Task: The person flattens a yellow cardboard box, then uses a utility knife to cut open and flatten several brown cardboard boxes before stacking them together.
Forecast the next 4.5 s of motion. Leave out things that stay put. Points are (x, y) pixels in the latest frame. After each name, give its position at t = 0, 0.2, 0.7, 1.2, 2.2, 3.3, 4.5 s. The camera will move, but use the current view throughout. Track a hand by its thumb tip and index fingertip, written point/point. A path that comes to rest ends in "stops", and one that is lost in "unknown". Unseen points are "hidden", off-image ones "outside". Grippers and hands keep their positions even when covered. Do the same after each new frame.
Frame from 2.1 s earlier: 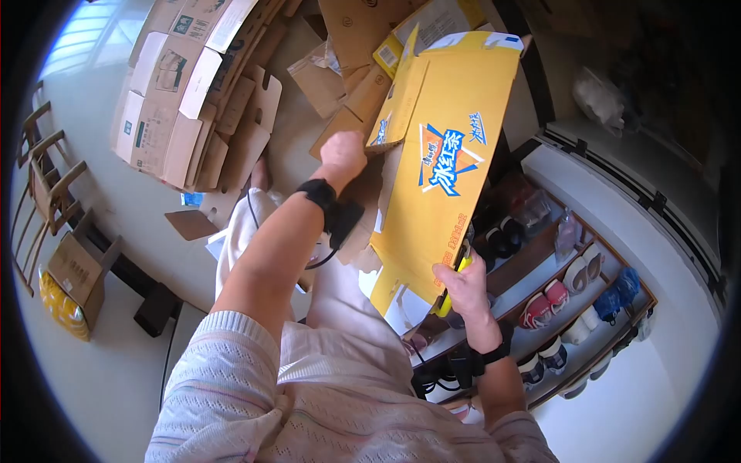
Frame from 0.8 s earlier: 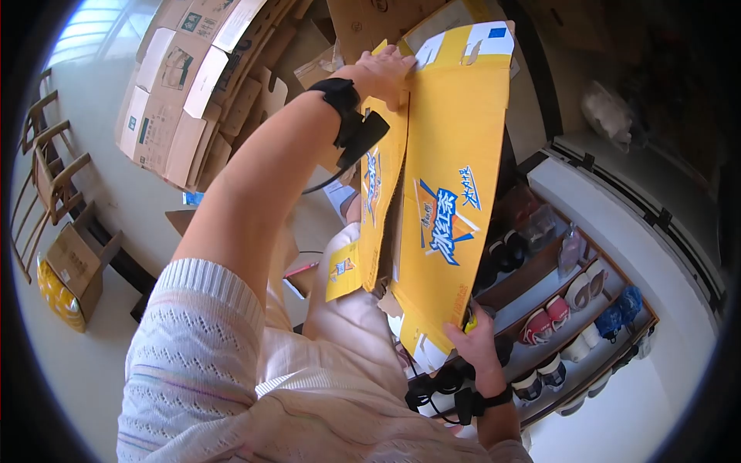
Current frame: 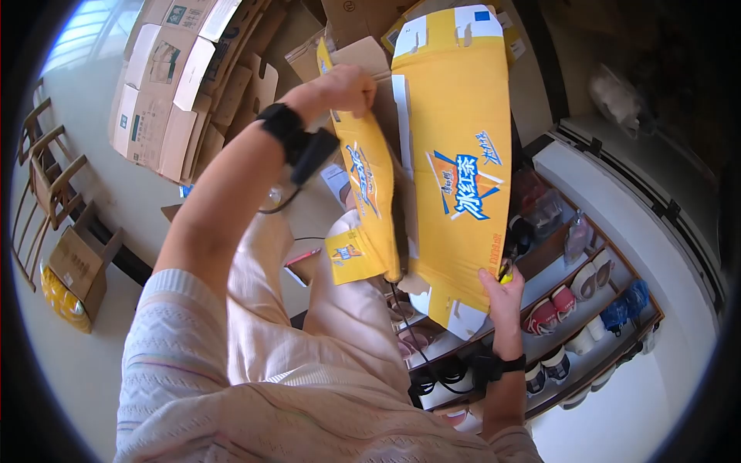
yellow iced-tea cardboard box: (428, 168) (422, 167) (397, 163) (371, 172) (396, 106) (401, 105) (404, 117)
yellow utility knife: (506, 273) (509, 267) (502, 255) (536, 270) (477, 205) (467, 206) (453, 215)
left hand: (356, 113)/(363, 107) (315, 121)/(324, 120) (349, 212)/(346, 207) (242, 207)/(241, 206) (289, 120)/(277, 112) (352, 67)/(349, 66) (372, 100)/(373, 86)
right hand: (481, 271)/(487, 263) (485, 266)/(492, 258) (477, 256)/(483, 247) (511, 268)/(520, 260) (473, 177)/(477, 178) (464, 181)/(467, 184) (459, 185)/(456, 191)

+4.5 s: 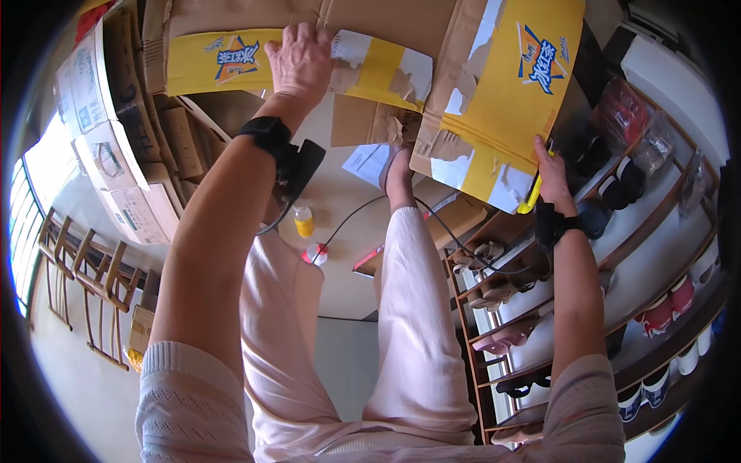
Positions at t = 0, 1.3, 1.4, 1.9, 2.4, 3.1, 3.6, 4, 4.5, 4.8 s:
yellow iced-tea cardboard box: (399, 58) (373, 64) (392, 61) (374, 36) (425, 72) (431, 62) (452, 58) (462, 63) (470, 15) outside
yellow utility knife: (536, 188) (519, 126) (516, 135) (581, 171) (487, 255) (512, 188) (578, 274) (575, 216) (622, 192) (674, 197)
left hand: (327, 60)/(315, 39) (324, 80)/(350, 56) (324, 82)/(352, 57) (335, 83)/(357, 53) (304, 97)/(342, 65) (304, 88)/(342, 68) (299, 84)/(338, 65) (297, 74)/(339, 60) (299, 23)/(342, 15) (244, 6)/outside
right hand: (536, 138)/(533, 146) (480, 126)/(483, 116) (508, 145)/(514, 132) (566, 165)/(569, 159) (501, 223)/(495, 227) (501, 182)/(516, 159) (596, 245)/(594, 245) (558, 210)/(575, 183) (598, 176)/(609, 143) (658, 174)/(660, 161)

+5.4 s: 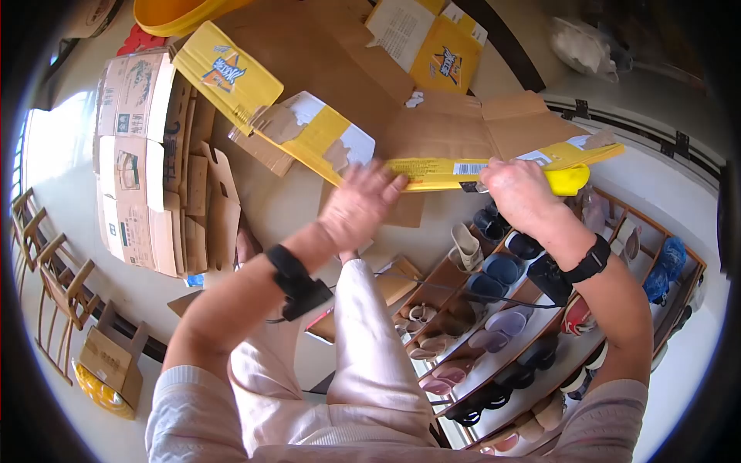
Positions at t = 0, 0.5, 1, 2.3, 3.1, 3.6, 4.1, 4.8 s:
yellow iced-tea cardboard box: (376, 110) (346, 96) (329, 108) (287, 65) (45, 285) (89, 211) (130, 188) (138, 191)
yellow utility knife: (538, 182) (566, 199) (474, 157) (671, 206) hidden (67, 71) (143, 46) hidden
left hand: (376, 204)/(401, 178) (404, 184)/(418, 156) (405, 196)/(422, 170) (241, 93)/(250, 81) (62, 320)/(47, 299) (74, 239)/(72, 229) (139, 247)/(138, 267) (142, 257)/(146, 274)
right hand: (494, 185)/(494, 183) (541, 185)/(537, 161) (433, 176)/(443, 109) (623, 184)/(629, 149) unknown

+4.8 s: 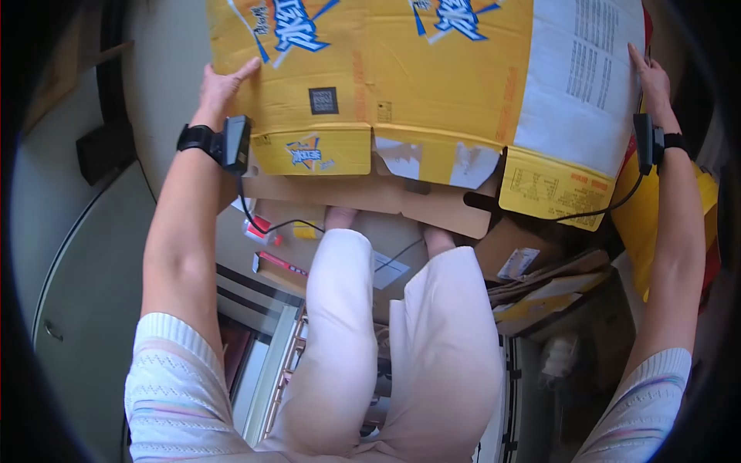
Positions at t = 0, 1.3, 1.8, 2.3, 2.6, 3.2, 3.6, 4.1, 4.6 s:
yellow iced-tea cardboard box: (434, 75) (462, 46) stops
yellow utility knife: hidden (472, 259) (398, 319) (487, 319) (529, 279) (477, 341) (433, 381) (414, 384) (397, 376)
slotted brown cardboard strip: (370, 199) (357, 197) (289, 235) (183, 210) (206, 207) (282, 292) stops
brown printed cardboard box with loose tape: (553, 275) (553, 275) (553, 275) (575, 271) (575, 263) (536, 267) (534, 260) stops
left hand: (259, 63)/(224, 65) (305, 214)/(300, 196) (279, 249)/(295, 226) (195, 242)/(201, 213) (218, 220)/(223, 198) (356, 239)/(368, 221) (410, 296)/(420, 284) (503, 330)/(504, 318) (508, 303)/(509, 300)
right hand: (629, 46)/(637, 58) (459, 224)/(461, 219) (375, 276)/(371, 277) (505, 285)/(520, 284) (523, 278)/(538, 281) (477, 334)/(489, 326) (448, 365)/(457, 358) (440, 368)/(439, 358) (417, 359)/(415, 349)

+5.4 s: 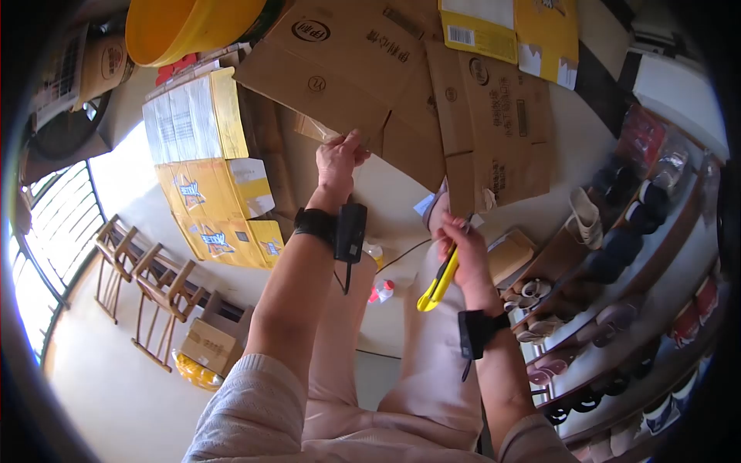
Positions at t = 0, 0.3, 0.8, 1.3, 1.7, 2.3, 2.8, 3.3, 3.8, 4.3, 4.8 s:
yellow utility knife: (440, 278) (477, 305) (427, 335) (423, 388) (386, 451) outside hidden hidden hidden hidden hidden
brown printed cardboard box with loose tape: (347, 75) (309, 103) (296, 180) (339, 253) (285, 269) (175, 318) outside outside outside outside outside
left hand: (356, 131)/(361, 141) (290, 185)/(300, 188) (296, 273)/(297, 267) (286, 302)/(264, 257) (277, 429)/(179, 320) outside unknown
right hand: (448, 223)/(446, 218) (426, 274)/(451, 222) (399, 318)/(396, 296) (393, 356)/(392, 336) (365, 428)/(358, 411) outside unknown

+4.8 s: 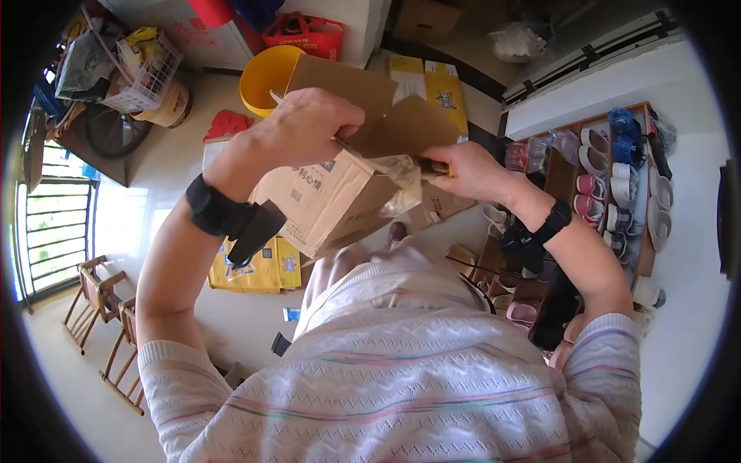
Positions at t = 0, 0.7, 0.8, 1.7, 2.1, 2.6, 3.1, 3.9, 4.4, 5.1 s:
yellow utility knife: (442, 169) (431, 203) (429, 197) (443, 170) (404, 153) (396, 182) (381, 194) (365, 205) (353, 210) (345, 208)
brown printed cardboard box with loose tape: (353, 156) (364, 198) (368, 200) (361, 192) (353, 188) (332, 179) (327, 201) (318, 204) (317, 202) (308, 201)
left hand: (333, 144)/(338, 135) (382, 273)/(365, 243) (382, 273)/(368, 243) (365, 246)/(360, 238) (354, 234)/(349, 221) (356, 227)/(353, 212) (353, 237)/(350, 222) (348, 236)/(348, 218) (350, 239)/(352, 225) (336, 249)/(332, 243)
right hand: (433, 175)/(425, 164) (418, 211)/(425, 196) (416, 207)/(421, 192) (402, 170)/(410, 157) (388, 164)/(385, 141) (389, 198)/(368, 167) (372, 213)/(358, 193) (358, 222)/(353, 204) (353, 220)/(347, 202) (340, 222)/(337, 197)

